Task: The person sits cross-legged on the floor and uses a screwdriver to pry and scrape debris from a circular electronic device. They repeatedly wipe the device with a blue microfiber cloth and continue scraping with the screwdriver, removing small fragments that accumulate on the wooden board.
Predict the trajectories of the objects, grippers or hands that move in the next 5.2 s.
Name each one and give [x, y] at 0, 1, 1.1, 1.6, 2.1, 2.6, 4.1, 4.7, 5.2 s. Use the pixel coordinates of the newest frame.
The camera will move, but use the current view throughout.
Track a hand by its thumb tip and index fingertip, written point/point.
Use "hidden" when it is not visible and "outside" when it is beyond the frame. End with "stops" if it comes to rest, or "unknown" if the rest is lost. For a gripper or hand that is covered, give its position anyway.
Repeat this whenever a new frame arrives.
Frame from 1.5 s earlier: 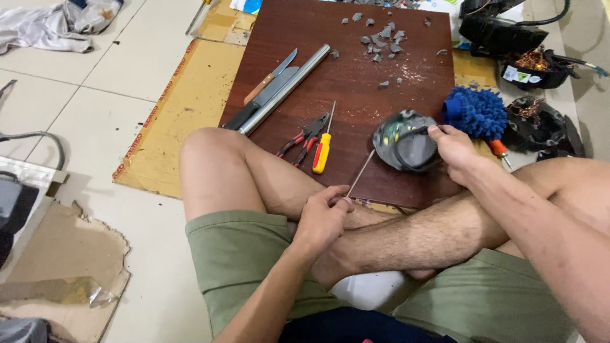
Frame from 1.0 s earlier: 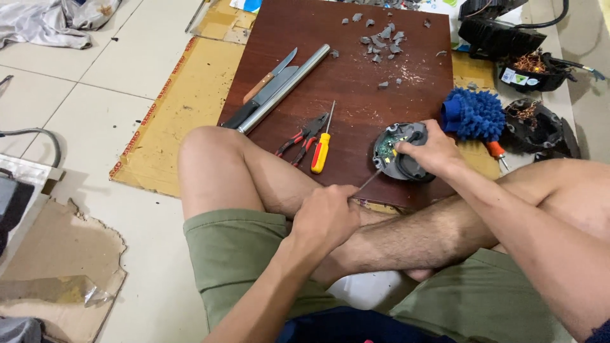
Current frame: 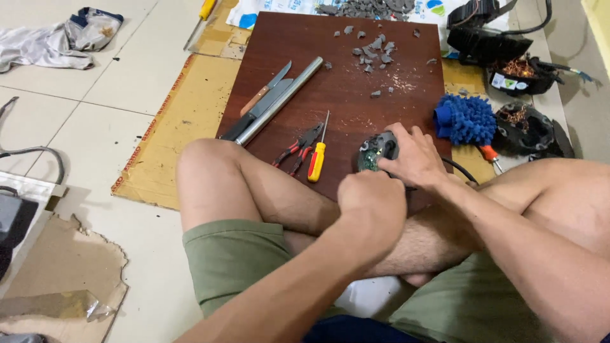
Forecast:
round gray electronic device with circuit board and cable: [383, 157] [400, 163] [401, 164] [401, 164] [400, 168] [408, 164] stops
long metal screwdriver: hidden [359, 191] [355, 196] [355, 192] [370, 199] [384, 201] [379, 189] [388, 190] [365, 184]
left hand: [384, 204]/[384, 201] [343, 203]/[351, 198] [344, 207]/[350, 198] [350, 217]/[351, 199] [357, 204]/[361, 202] [377, 229]/[377, 222] [370, 216]/[366, 215] [402, 241]/[393, 221] [356, 189]/[350, 197]
right hand: [382, 165]/[389, 128] [396, 158]/[412, 139] [397, 158]/[414, 141] [398, 157]/[420, 144] [394, 162]/[417, 145] [406, 156]/[435, 143] [407, 158]/[437, 147] [408, 154]/[435, 147] [405, 158]/[434, 148]

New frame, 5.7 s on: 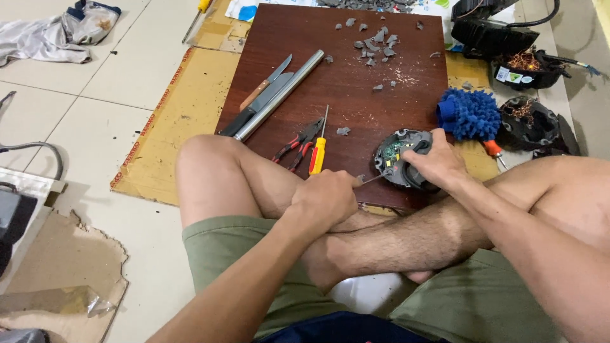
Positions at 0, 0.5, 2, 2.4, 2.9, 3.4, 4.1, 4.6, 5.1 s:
round gray electronic device with circuit board and cable: [404, 158] [403, 159] [393, 157] [397, 155] [407, 156] [412, 154] [409, 156] [421, 152] [405, 156]
long metal screwdriver: [366, 182] [373, 186] [368, 175] [374, 175] [380, 174] [378, 177] [379, 171] [391, 164] [360, 169]
left hand: [347, 192]/[359, 185] [361, 199]/[359, 197] [363, 203]/[360, 200] [383, 202]/[382, 197] [383, 201]/[383, 201] [365, 203]/[370, 185] [382, 190]/[378, 194] [388, 180]/[390, 178] [348, 179]/[354, 167]
right hand: [405, 156]/[428, 141] [404, 155]/[421, 138] [390, 162]/[406, 123] [397, 156]/[410, 126] [407, 149]/[433, 135] [412, 148]/[441, 137] [409, 150]/[445, 145] [422, 146]/[462, 141] [405, 153]/[427, 138]

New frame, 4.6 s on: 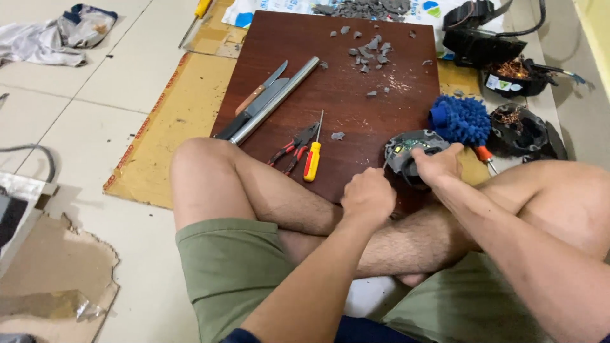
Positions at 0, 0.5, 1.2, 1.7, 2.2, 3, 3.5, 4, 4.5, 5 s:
round gray electronic device with circuit board and cable: [415, 156] [398, 160] [390, 167] [392, 172] [390, 166] [397, 173] [395, 176] [395, 175] [396, 172] [397, 171]
long metal screwdriver: [384, 167] [354, 171] [358, 178] [355, 176] [352, 175] [365, 195] [367, 195] [368, 195] hidden hidden
left hand: [381, 183]/[383, 181] [342, 181]/[348, 169] [338, 194]/[339, 195] [347, 190]/[350, 186] [336, 195]/[338, 193] [348, 210]/[364, 195] [347, 212]/[362, 195] [355, 212]/[366, 195] [374, 204]/[370, 205] [372, 200]/[374, 192]
right hand: [415, 150]/[454, 146] [398, 157]/[420, 142] [390, 166]/[409, 144] [390, 151]/[411, 149] [398, 145]/[409, 141] [395, 155]/[409, 146] [392, 151]/[408, 153] [392, 148]/[409, 150] [396, 143]/[415, 147] [397, 142]/[416, 142]

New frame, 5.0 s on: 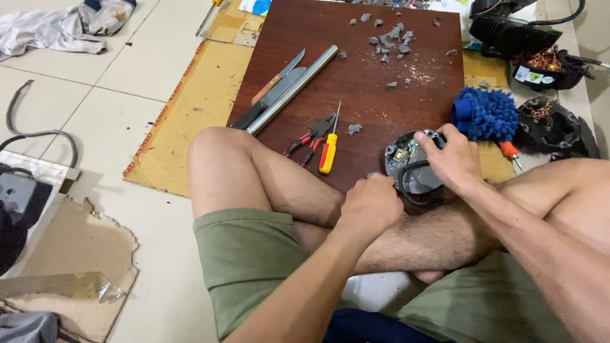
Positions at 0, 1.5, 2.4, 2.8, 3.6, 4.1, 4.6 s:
round gray electronic device with circuit board and cable: [417, 165] [406, 156] [411, 155] [412, 159] [408, 160] [410, 159] [403, 156]
long metal screwdriver: hidden [359, 176] [360, 185] [358, 189] [380, 180] [375, 178] [371, 175]
left hand: [390, 194]/[391, 187] [351, 192]/[354, 174] [352, 213]/[355, 188] [352, 210]/[351, 188] [362, 198]/[360, 199] [378, 155]/[376, 155] [350, 182]/[364, 178]
right hand: [417, 135]/[436, 136] [395, 159]/[412, 142] [392, 180]/[397, 167] [435, 67]/[458, 52] [410, 140]/[416, 131] [410, 139]/[416, 134] [405, 133]/[409, 127]

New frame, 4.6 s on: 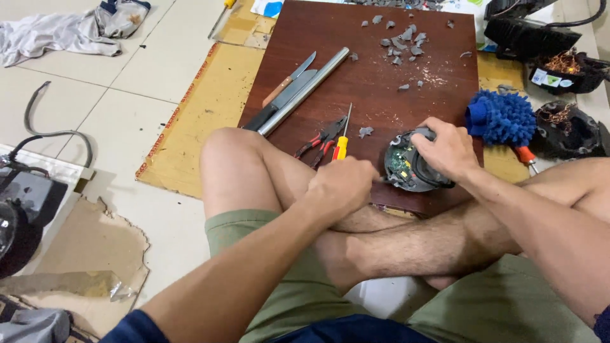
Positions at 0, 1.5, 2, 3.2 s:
long metal screwdriver: [382, 179] [383, 195] [382, 196] [405, 182]
left hand: [361, 185]/[376, 182] [364, 208]/[381, 193] [367, 208]/[380, 196] [409, 216]/[404, 189]
right hand: [417, 136]/[421, 131] [431, 141]/[437, 141] [431, 141]/[436, 141] [436, 140]/[443, 141]

